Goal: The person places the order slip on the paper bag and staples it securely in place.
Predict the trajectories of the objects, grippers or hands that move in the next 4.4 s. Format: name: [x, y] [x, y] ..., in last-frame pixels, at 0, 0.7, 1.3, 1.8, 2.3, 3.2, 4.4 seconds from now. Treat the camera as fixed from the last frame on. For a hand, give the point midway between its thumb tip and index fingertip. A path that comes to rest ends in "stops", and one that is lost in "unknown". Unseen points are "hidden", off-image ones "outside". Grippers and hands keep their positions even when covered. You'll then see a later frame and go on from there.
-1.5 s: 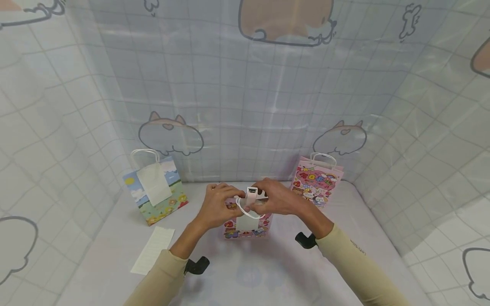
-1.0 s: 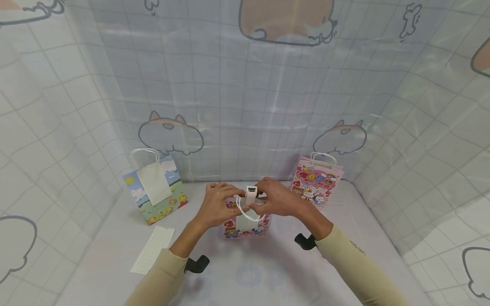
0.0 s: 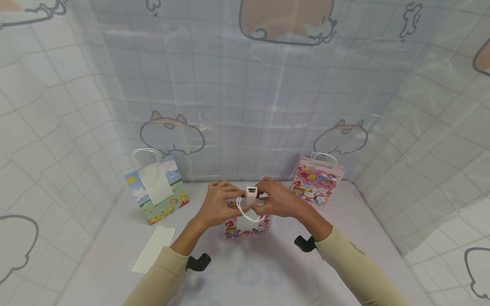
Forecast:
small pink stapler: [251, 196] [252, 196] [251, 196] [251, 196] [253, 197] [254, 194] [267, 181]
left hand: [241, 203] [241, 204] [241, 204] [242, 204] [241, 204] [230, 203] [223, 218]
right hand: [245, 204] [245, 205] [247, 206] [247, 205] [244, 202] [244, 198] [259, 184]

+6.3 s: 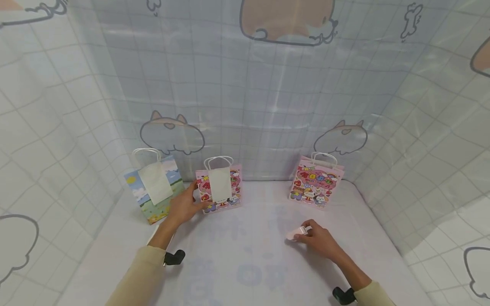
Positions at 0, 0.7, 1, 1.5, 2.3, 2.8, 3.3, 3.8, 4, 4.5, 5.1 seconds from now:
left hand: [197, 193] [196, 190] [195, 190] [195, 190] [194, 192] [185, 204] [174, 220] [170, 225] [168, 226] [160, 228] [159, 231]
right hand: [292, 235] [298, 242] [298, 241] [298, 240] [297, 241] [300, 235] [317, 210] [327, 201] [330, 198] [332, 188] [330, 183]

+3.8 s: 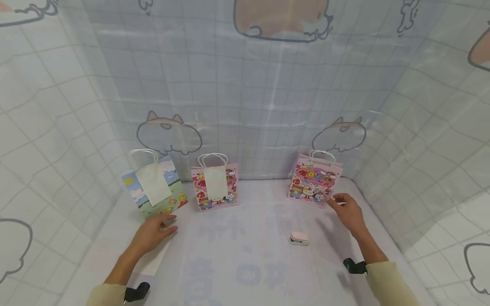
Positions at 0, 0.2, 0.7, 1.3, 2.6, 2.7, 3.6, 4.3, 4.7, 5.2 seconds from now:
pink cartoon paper bag: [315, 180] [315, 180] [315, 180] [315, 180] [313, 182] [313, 182] [311, 184] [307, 182] [301, 183] [293, 185]
white paper order slip: [156, 257] [156, 257] [156, 257] [156, 257] [157, 256] [157, 256] [155, 255] [159, 253] [168, 252] [178, 252]
left hand: [168, 226] [166, 227] [159, 229] [158, 233] [158, 234] [158, 235] [147, 231] [151, 231] [159, 230] [171, 228]
right hand: [326, 199] [329, 196] [331, 186] [328, 181] [326, 183] [326, 183] [326, 184] [320, 182] [315, 182] [307, 185]

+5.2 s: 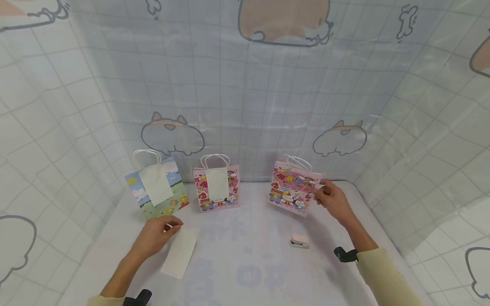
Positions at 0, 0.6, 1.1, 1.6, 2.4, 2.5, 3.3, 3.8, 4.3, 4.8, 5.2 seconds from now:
pink cartoon paper bag: [294, 188] [281, 195] [273, 201] [269, 204] [261, 211] [259, 211] [254, 218] [252, 219] stops
white paper order slip: [180, 252] [201, 245] [218, 236] [226, 230] [241, 228] [242, 228] [249, 221] [251, 217] stops
left hand: [172, 228] [190, 224] [204, 219] [212, 215] [226, 213] [228, 213] [236, 209] [235, 207] stops
right hand: [308, 188] [296, 194] [288, 198] [283, 201] [275, 207] [273, 208] [265, 211] [264, 212] [261, 208] [256, 204] [255, 205]

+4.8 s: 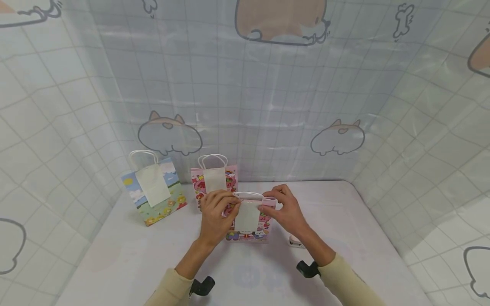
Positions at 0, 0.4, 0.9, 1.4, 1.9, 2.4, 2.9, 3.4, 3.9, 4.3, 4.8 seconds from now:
right hand: [254, 204] [254, 205] [254, 205] [254, 206] [254, 205] [258, 202] [277, 213] [290, 231] [290, 245] stops

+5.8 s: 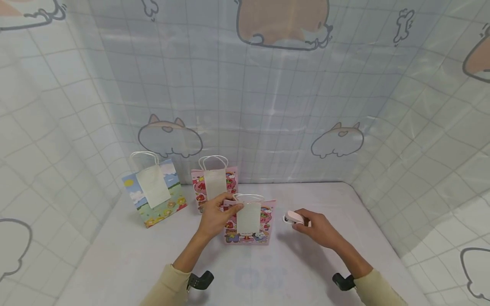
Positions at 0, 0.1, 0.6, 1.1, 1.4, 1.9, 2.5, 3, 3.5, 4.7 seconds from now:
small pink stapler: [295, 218] [294, 214] [289, 198] [286, 191] [283, 189] [276, 187] [270, 185] [261, 190] [257, 196] [253, 200]
right hand: [286, 223] [285, 219] [281, 201] [277, 193] [274, 190] [266, 188] [260, 187] [251, 193] [246, 200] [240, 202]

